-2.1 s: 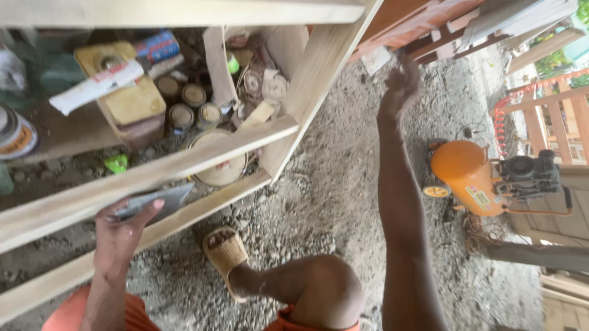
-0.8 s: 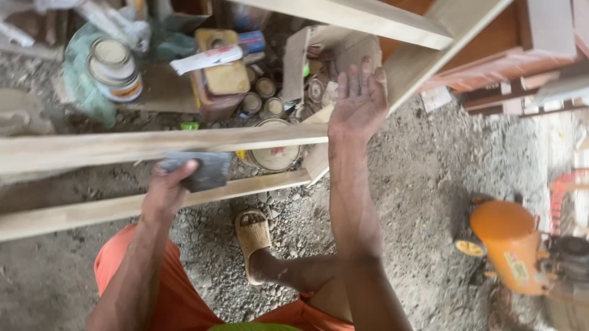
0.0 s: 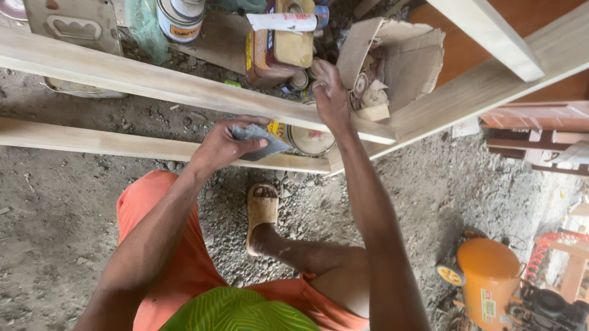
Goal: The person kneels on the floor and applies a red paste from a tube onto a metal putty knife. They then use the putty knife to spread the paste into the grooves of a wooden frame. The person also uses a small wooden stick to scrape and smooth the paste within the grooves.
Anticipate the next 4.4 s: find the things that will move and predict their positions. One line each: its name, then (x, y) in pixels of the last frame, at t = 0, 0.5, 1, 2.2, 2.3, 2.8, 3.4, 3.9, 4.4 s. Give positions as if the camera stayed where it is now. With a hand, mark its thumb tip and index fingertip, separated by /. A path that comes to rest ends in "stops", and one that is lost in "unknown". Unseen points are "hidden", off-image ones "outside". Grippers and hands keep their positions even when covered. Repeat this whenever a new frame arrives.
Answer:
gray metal putty knife blade: (260, 142) (256, 133) (254, 140) (237, 133) (238, 132) (243, 139) (261, 163) (267, 190) (264, 199)
white tube of red hardener paste: (282, 21) hidden hidden hidden hidden hidden (271, 30) (306, 31) (369, 100)
small black tube cap: (319, 22) hidden hidden hidden hidden hidden hidden hidden (326, 114)
left hand: (263, 147)/(266, 125) (262, 139)/(255, 121) (259, 145)/(251, 144) (243, 137)/(242, 122) (245, 141)/(244, 129) (249, 138)/(241, 122) (270, 159)/(261, 132) (281, 160)/(276, 160) (286, 166)/(274, 175)
right hand: (314, 86)/(319, 58) (381, 93)/(389, 77) (398, 121)/(396, 103) (417, 132)/(428, 115) (425, 134)/(433, 123) (369, 80)/(364, 79) (293, 43)/(294, 17) (313, 44)/(318, 13) (360, 108)/(401, 87)

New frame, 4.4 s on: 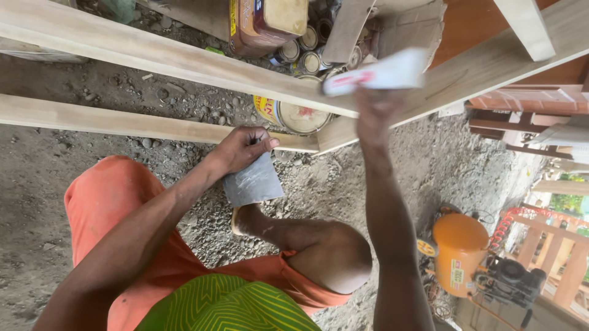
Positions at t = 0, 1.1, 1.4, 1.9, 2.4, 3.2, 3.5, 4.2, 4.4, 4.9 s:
gray metal putty knife blade: (252, 179) (250, 178) (247, 177) (247, 176) (245, 182) (241, 192) (241, 184) (262, 183) (264, 181) (244, 187)
white tube of red hardener paste: (377, 74) (363, 69) (369, 62) (364, 64) (437, 107) (433, 117) (395, 85) (396, 110) (354, 131) (316, 171)
small black tube cap: (325, 88) (320, 101) (321, 95) (323, 101) (376, 117) (365, 88) (332, 84) (332, 116) (297, 133) (287, 154)
left hand: (277, 145)/(263, 153) (277, 145)/(280, 146) (271, 132)/(271, 141) (272, 136)/(269, 139) (272, 213)/(271, 219) (272, 157)/(270, 157) (267, 148)/(265, 144) (291, 138)/(290, 125) (298, 143)/(298, 119) (283, 166)/(294, 145)
right hand: (363, 83)/(411, 61) (345, 101)/(360, 82) (344, 91)/(368, 65) (336, 94)/(356, 79) (403, 117)/(414, 99) (379, 86)/(412, 72) (355, 85)/(367, 76) (348, 110)/(361, 96) (320, 140)/(327, 123) (325, 159)/(303, 164)

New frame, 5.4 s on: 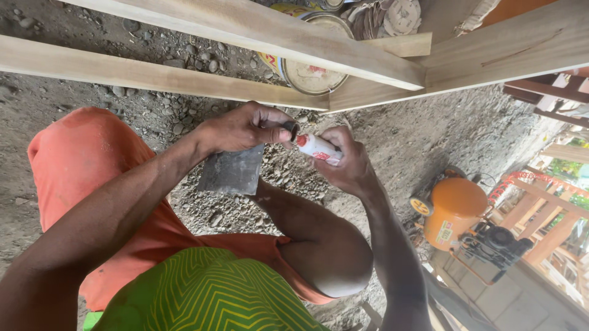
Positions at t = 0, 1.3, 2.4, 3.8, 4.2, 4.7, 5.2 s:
gray metal putty knife blade: (231, 168) (231, 172) (234, 174) (239, 174) (244, 175) (247, 167) (247, 165)
white tube of red hardener paste: (320, 148) (338, 87) (337, 81) (330, 78) (335, 82) (336, 82) (343, 87)
small black tube cap: (290, 131) (289, 134) (290, 132) (292, 127) (294, 127) (291, 118) (290, 115)
left hand: (286, 140)/(297, 132) (286, 145)/(297, 129) (289, 143)/(299, 125) (290, 140)/(299, 122) (293, 139)/(302, 121) (291, 130)/(299, 113) (291, 126)/(298, 109)
right hand: (314, 159)/(324, 134) (331, 89)/(345, 85) (332, 75)/(338, 63) (331, 66)/(331, 54) (333, 76)/(337, 72) (337, 75)/(337, 66) (344, 75)/(353, 58)

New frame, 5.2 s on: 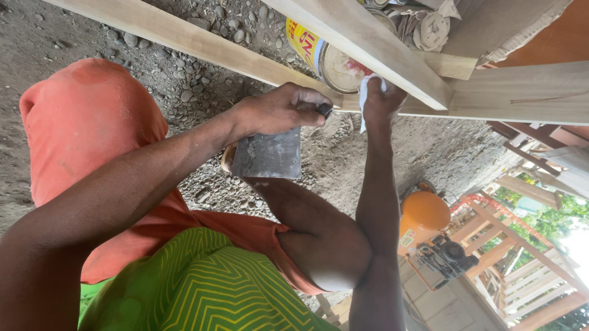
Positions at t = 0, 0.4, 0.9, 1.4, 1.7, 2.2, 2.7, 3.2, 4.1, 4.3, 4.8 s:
gray metal putty knife blade: (268, 153) (268, 145) (270, 141) (272, 142) (272, 143) (273, 144) (275, 127) (277, 126) (288, 114) (283, 121) (280, 128)
white tube of red hardener paste: (368, 91) (368, 93) (374, 91) (376, 91) (376, 90) (378, 91) (381, 91) (361, 110) (361, 120) (367, 121) (327, 131)
small black tube cap: (324, 110) (319, 102) (319, 98) (321, 97) (321, 98) (322, 98) (317, 86) (327, 89) (290, 46) (295, 54) (306, 65)
left hand: (325, 122)/(331, 106) (320, 110)/(324, 100) (321, 106)/(322, 96) (322, 107)/(324, 96) (323, 107)/(326, 95) (324, 108)/(325, 98) (317, 90)/(323, 87) (323, 92)/(329, 89) (293, 57)/(282, 42) (300, 66)/(290, 47) (307, 78)/(303, 50)
right hand: (373, 79)/(386, 64) (375, 80)/(378, 74) (378, 80)/(388, 77) (368, 85)/(382, 80) (369, 80)/(387, 76) (375, 79)/(388, 73) (378, 90)/(400, 82) (356, 107)/(370, 101) (352, 117)/(373, 115) (358, 117)/(380, 113) (325, 124)/(338, 106)

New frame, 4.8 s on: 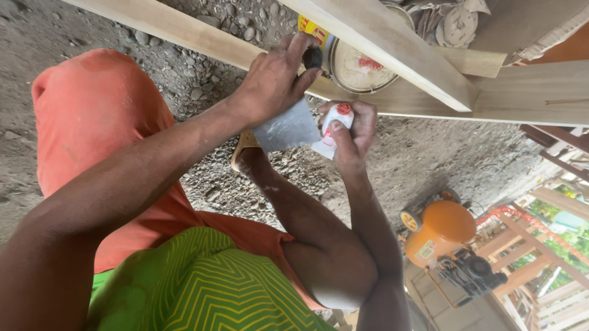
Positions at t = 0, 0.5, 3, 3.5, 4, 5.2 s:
gray metal putty knife blade: (284, 124) (279, 105) (287, 109) (291, 113) (304, 101) (287, 101)
white tube of red hardener paste: (334, 128) (325, 125) (333, 135) (333, 138) (343, 132) (331, 104)
small black tube cap: (313, 57) (293, 39) hidden hidden hidden hidden
left hand: (314, 71)/(309, 41) (298, 54)/(286, 29) unknown
right hand: (332, 120)/(347, 102) (305, 116)/(326, 97) (314, 124)/(336, 112) (316, 128)/(334, 116) (329, 122)/(350, 111) (316, 105)/(344, 89)

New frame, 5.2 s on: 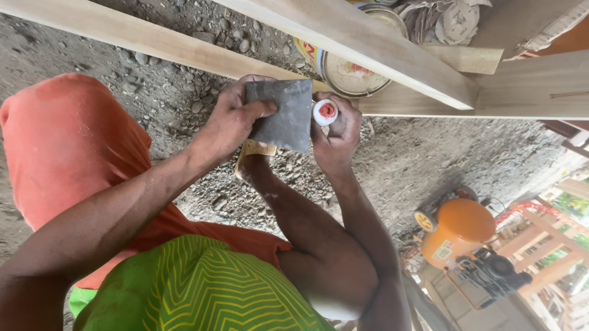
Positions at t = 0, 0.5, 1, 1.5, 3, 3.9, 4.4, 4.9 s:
white tube of red hardener paste: (325, 113) (321, 114) (321, 115) (318, 115) (332, 122) (334, 126) stops
right hand: (311, 115)/(336, 98) (300, 117)/(333, 102) (300, 115)/(333, 101) (308, 113)/(327, 105) (328, 109)/(335, 116) (323, 128)/(341, 109) (326, 122)/(339, 105) (327, 128)/(337, 108)

